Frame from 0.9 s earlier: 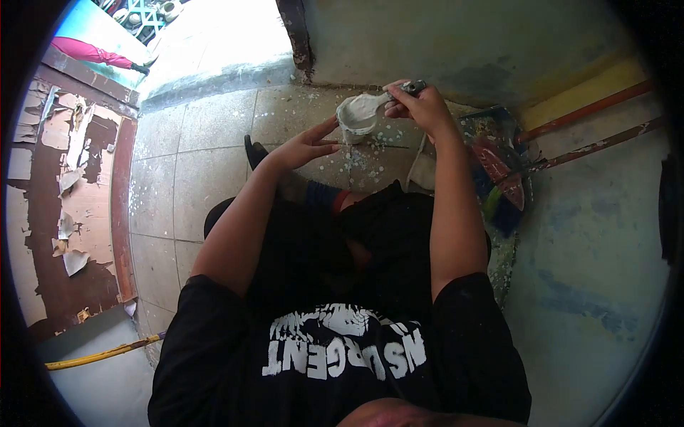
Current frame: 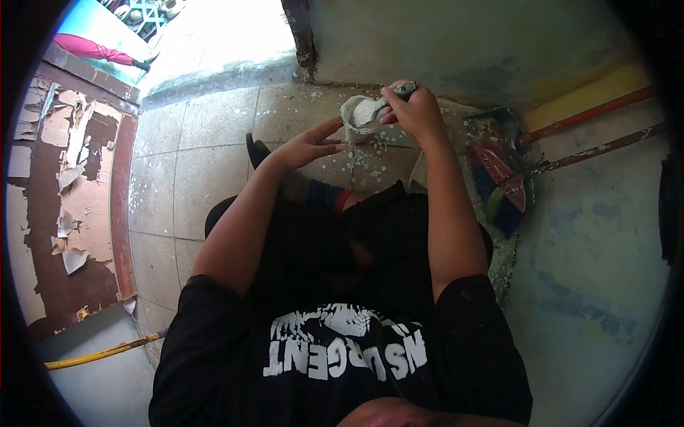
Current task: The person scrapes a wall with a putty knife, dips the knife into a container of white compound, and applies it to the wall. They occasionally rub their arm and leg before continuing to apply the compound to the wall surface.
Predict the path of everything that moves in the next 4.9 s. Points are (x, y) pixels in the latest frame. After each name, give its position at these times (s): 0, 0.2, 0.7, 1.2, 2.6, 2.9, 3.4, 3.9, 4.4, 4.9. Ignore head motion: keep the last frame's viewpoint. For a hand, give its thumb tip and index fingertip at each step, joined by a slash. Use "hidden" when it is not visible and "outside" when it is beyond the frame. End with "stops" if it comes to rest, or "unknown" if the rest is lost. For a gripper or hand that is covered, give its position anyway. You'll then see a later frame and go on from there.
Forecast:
paint-covered brush with dark handle: (382, 104) (376, 104) (383, 96) (376, 96) (381, 100) (389, 99) (405, 96) (411, 68) (410, 79) (502, 20)
left hand: (341, 144)/(339, 114) (341, 145)/(338, 115) (341, 146)/(338, 116) (340, 145)/(338, 113) (341, 143)/(341, 117) (341, 144)/(341, 117) (339, 142)/(339, 116) (322, 147)/(327, 121) (319, 148)/(323, 128) (326, 142)/(323, 133)
right hand: (384, 88)/(384, 95) (377, 91)/(381, 97) (386, 78)/(391, 92) (371, 80)/(384, 96) (384, 86)/(388, 94) (403, 85)/(398, 88) (430, 85)/(421, 86) (452, 80)/(437, 71) (424, 91)/(424, 91) (499, 55)/(491, 38)

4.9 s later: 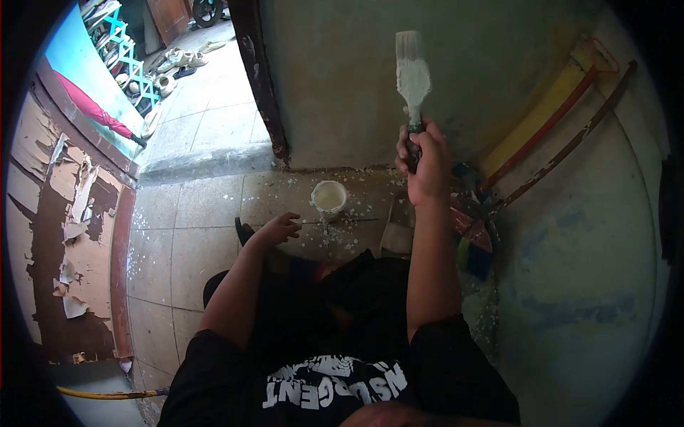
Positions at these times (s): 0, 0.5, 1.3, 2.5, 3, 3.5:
paint-covered brush with dark handle: (414, 99) (364, 126) (373, 108) (359, 162) (350, 121) (366, 169)
right hand: (414, 131)/(407, 118) (366, 147)/(361, 150) (375, 128)/(367, 130) (365, 159)/(360, 165) (353, 125)/(347, 130) (369, 165)/(366, 171)

